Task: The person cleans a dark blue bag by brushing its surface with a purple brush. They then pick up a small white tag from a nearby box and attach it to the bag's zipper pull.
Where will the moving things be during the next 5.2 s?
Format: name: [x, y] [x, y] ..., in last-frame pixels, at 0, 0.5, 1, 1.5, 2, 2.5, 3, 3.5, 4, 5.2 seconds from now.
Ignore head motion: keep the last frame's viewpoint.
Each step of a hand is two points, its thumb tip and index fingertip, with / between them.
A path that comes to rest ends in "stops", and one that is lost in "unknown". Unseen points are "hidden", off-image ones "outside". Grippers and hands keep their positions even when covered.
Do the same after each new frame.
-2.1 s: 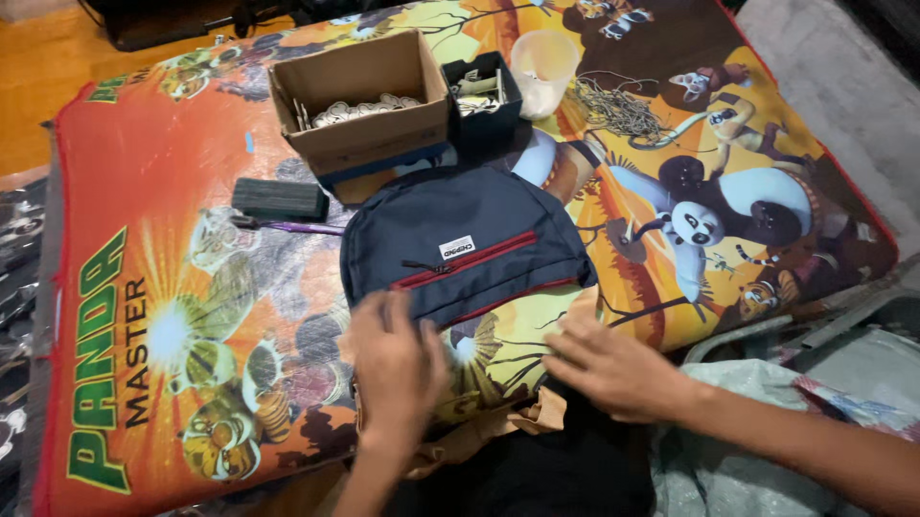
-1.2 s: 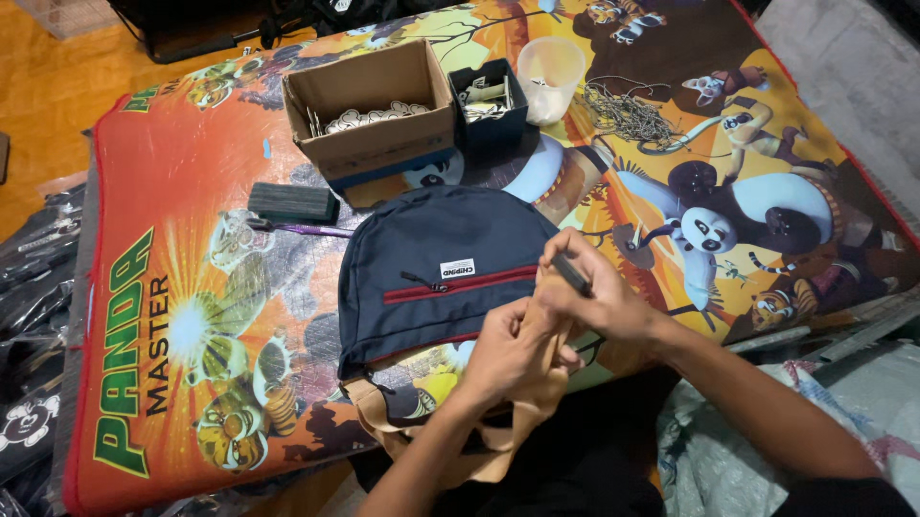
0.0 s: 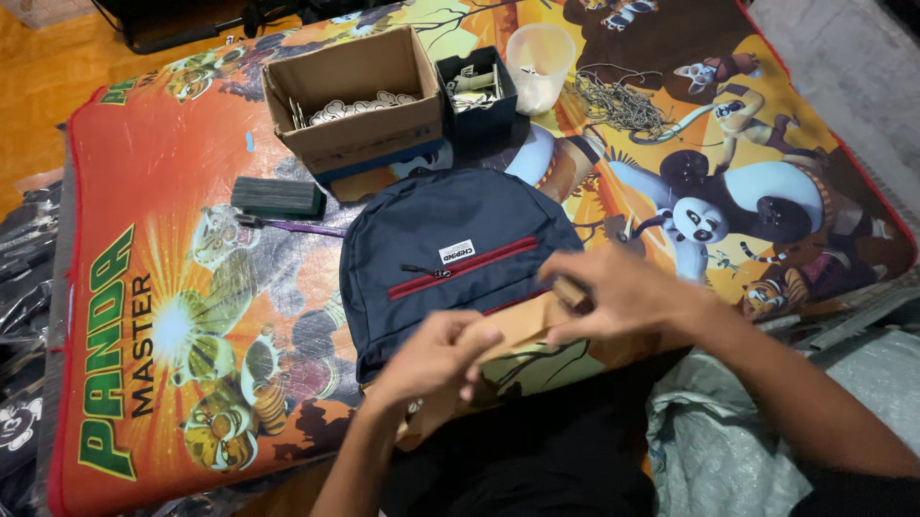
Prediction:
dark blue bag with red zipper and tan strap: [457, 254] [453, 262] [465, 253] [469, 253] [468, 253] [468, 252] [467, 253] [480, 251] stops
left hand: [498, 334]/[496, 352] [535, 323]/[535, 349] [472, 347]/[471, 358] [456, 343]/[468, 352] [448, 351]/[456, 361] [445, 346]/[451, 357] [408, 340]/[415, 347] [365, 343]/[371, 365] [383, 346]/[386, 367] [452, 312]/[468, 336]
right hand: [550, 344]/[545, 287] [568, 250]/[571, 238] [596, 252]/[596, 211] [549, 340]/[510, 307] [536, 330]/[519, 311] [511, 347]/[500, 298] [590, 266]/[587, 231] [630, 291]/[627, 260] [639, 235]/[649, 215] [547, 326]/[541, 293]

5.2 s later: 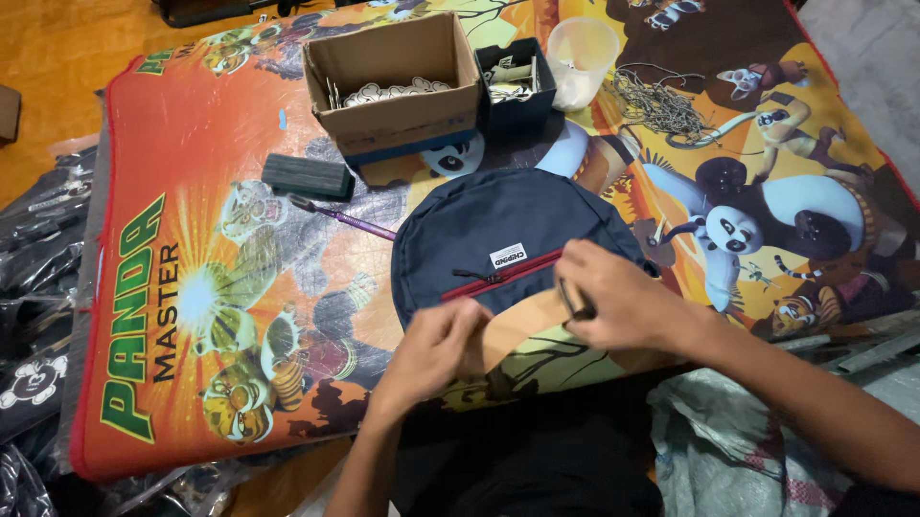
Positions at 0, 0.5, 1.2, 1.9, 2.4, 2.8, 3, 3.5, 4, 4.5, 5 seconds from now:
dark blue bag with red zipper and tan strap: [510, 247] [520, 245] [536, 240] [539, 225] [545, 217] [531, 229] [525, 231] [532, 247] [528, 249] [525, 246] [519, 249]
left hand: [479, 305]/[492, 329] [484, 323]/[478, 317] [492, 316]/[474, 318] [445, 322]/[414, 283] [441, 306]/[426, 285] [493, 291]/[430, 274] [490, 291]/[432, 270] [490, 334]/[461, 304] [457, 381]/[443, 318] [456, 342]/[433, 320] [448, 343]/[434, 312]
right hand: [571, 326]/[568, 293] [581, 281]/[592, 280] [554, 267]/[560, 258] [571, 265]/[586, 243] [553, 250]/[570, 232] [546, 283]/[545, 247] [547, 295]/[553, 274] [570, 279]/[566, 268] [576, 288]/[558, 256] [583, 317]/[582, 325] [609, 279]/[595, 259]

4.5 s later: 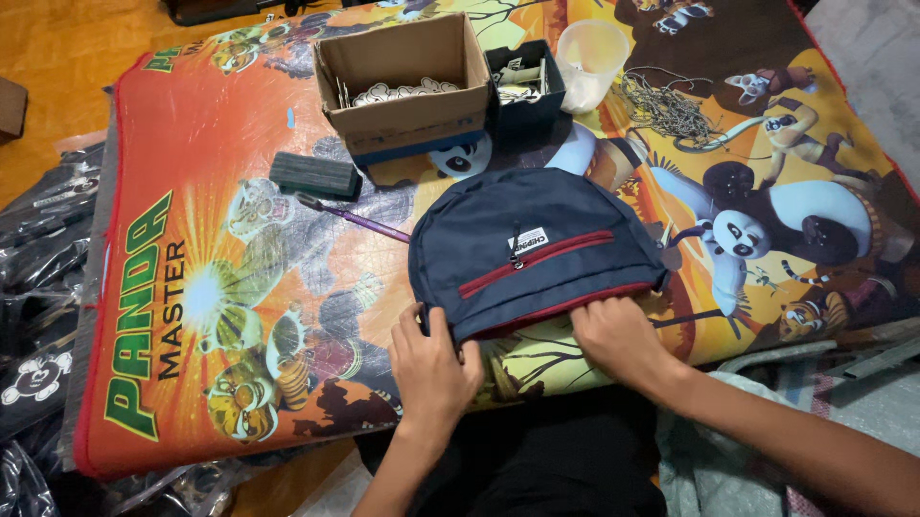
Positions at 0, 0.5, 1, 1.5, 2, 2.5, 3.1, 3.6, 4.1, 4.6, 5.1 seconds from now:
dark blue bag with red zipper and tan strap: [532, 250] [526, 252] [522, 259] [523, 267] [540, 280] [533, 280] [520, 275] stops
purple toothbrush: [358, 220] [358, 220] [358, 220] [358, 220] [358, 220] [358, 220] [337, 218] [461, 188] [495, 201] [501, 229] [505, 210]
left hand: [463, 345]/[440, 323] [454, 347]/[441, 314] [435, 340]/[427, 308] [475, 314]/[473, 309] [504, 345]/[502, 273] [465, 276]/[445, 259] [455, 271]/[439, 270] [453, 267]/[437, 271] [462, 241]/[447, 242] [445, 232]/[438, 232] [445, 229]/[438, 233]
right hand: [590, 321]/[588, 329] [616, 283]/[602, 263] [593, 303]/[574, 296] [566, 372]/[546, 322] [526, 333]/[494, 286] [497, 316]/[493, 256] [356, 233]/[368, 212] [487, 203]/[485, 188] [515, 209]/[513, 200] [514, 225]/[527, 236] [518, 212]/[526, 222]

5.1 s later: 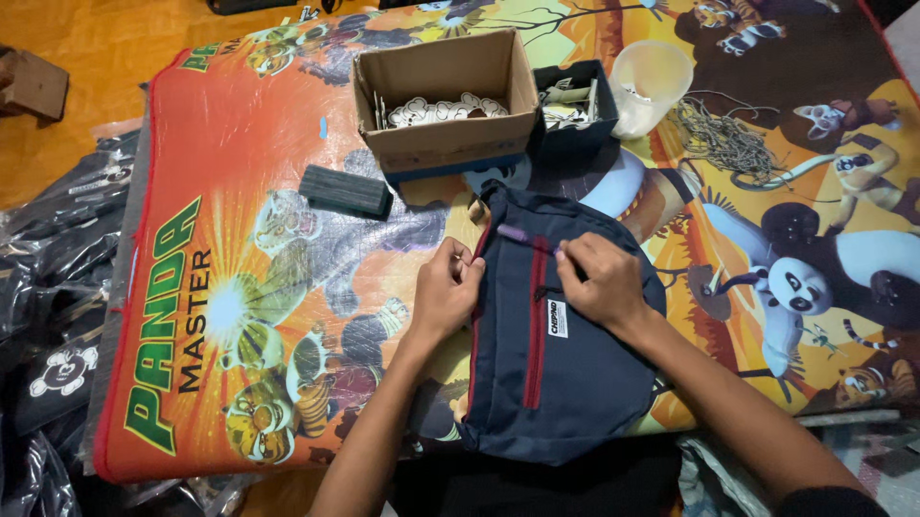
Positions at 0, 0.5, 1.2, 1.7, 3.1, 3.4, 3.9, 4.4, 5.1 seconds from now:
purple toothbrush: [543, 246] [547, 227] [543, 238] [534, 276] [535, 318] [531, 339] [532, 310] [526, 370] [587, 400]
left hand: [478, 260]/[469, 264] [477, 237]/[468, 251] [480, 240]/[469, 248] [489, 301]/[480, 300] [466, 325]/[455, 303] [463, 322]/[451, 309] [482, 341]/[466, 314] [462, 333]/[449, 319] [477, 335]/[485, 325]
right hand: [558, 250]/[566, 261] [563, 238]/[565, 244] [558, 246]/[560, 250] [557, 288]/[552, 276] [554, 320]/[565, 335] [552, 344]/[566, 358] [556, 316]/[562, 320] [548, 362]/[564, 379] [623, 410]/[622, 401]

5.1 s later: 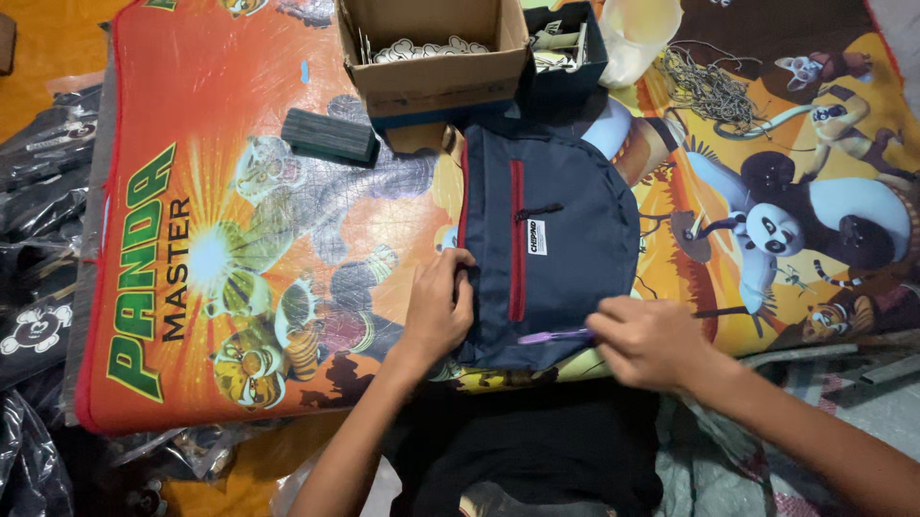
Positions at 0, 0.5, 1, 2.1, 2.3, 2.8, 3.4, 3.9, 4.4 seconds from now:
purple toothbrush: [572, 335] [599, 329] [617, 325] [640, 236] [639, 228] [603, 155] [536, 139] [655, 245] [704, 257]
left hand: [465, 276]/[473, 264] [462, 276]/[469, 266] [461, 277]/[470, 267] [559, 301]/[581, 270] [554, 299]/[592, 253] [550, 298]/[591, 252] [547, 298]/[587, 254] [559, 297]/[591, 258] [581, 189]/[616, 156]
right hand: [606, 344]/[605, 336] [630, 332]/[628, 322] [651, 329]/[644, 313] [650, 261]/[655, 258] [648, 256]/[654, 252] [626, 173]/[618, 158] [562, 147]/[554, 134] [685, 256]/[695, 254] [728, 273]/[733, 274]

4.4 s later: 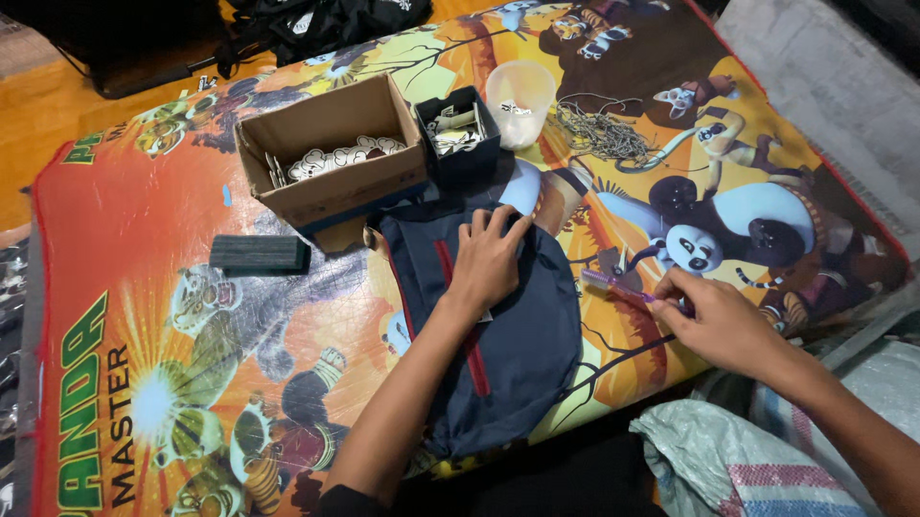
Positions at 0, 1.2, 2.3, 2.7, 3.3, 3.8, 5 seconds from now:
purple toothbrush: [632, 294] [595, 265] [491, 204] [553, 217] [585, 245] [663, 322] [586, 284]
left hand: [506, 253]/[528, 218] [519, 250]/[526, 214] [492, 225]/[495, 224] [490, 220]/[493, 224] [489, 229]/[494, 226] [543, 262]/[567, 239] [539, 265]/[535, 269]
right hand: [657, 307]/[663, 306] [619, 278]/[618, 273] [516, 210]/[511, 204] [585, 221]/[576, 219] [607, 257]/[607, 256] [690, 339]/[693, 335] [605, 302]/[609, 306]

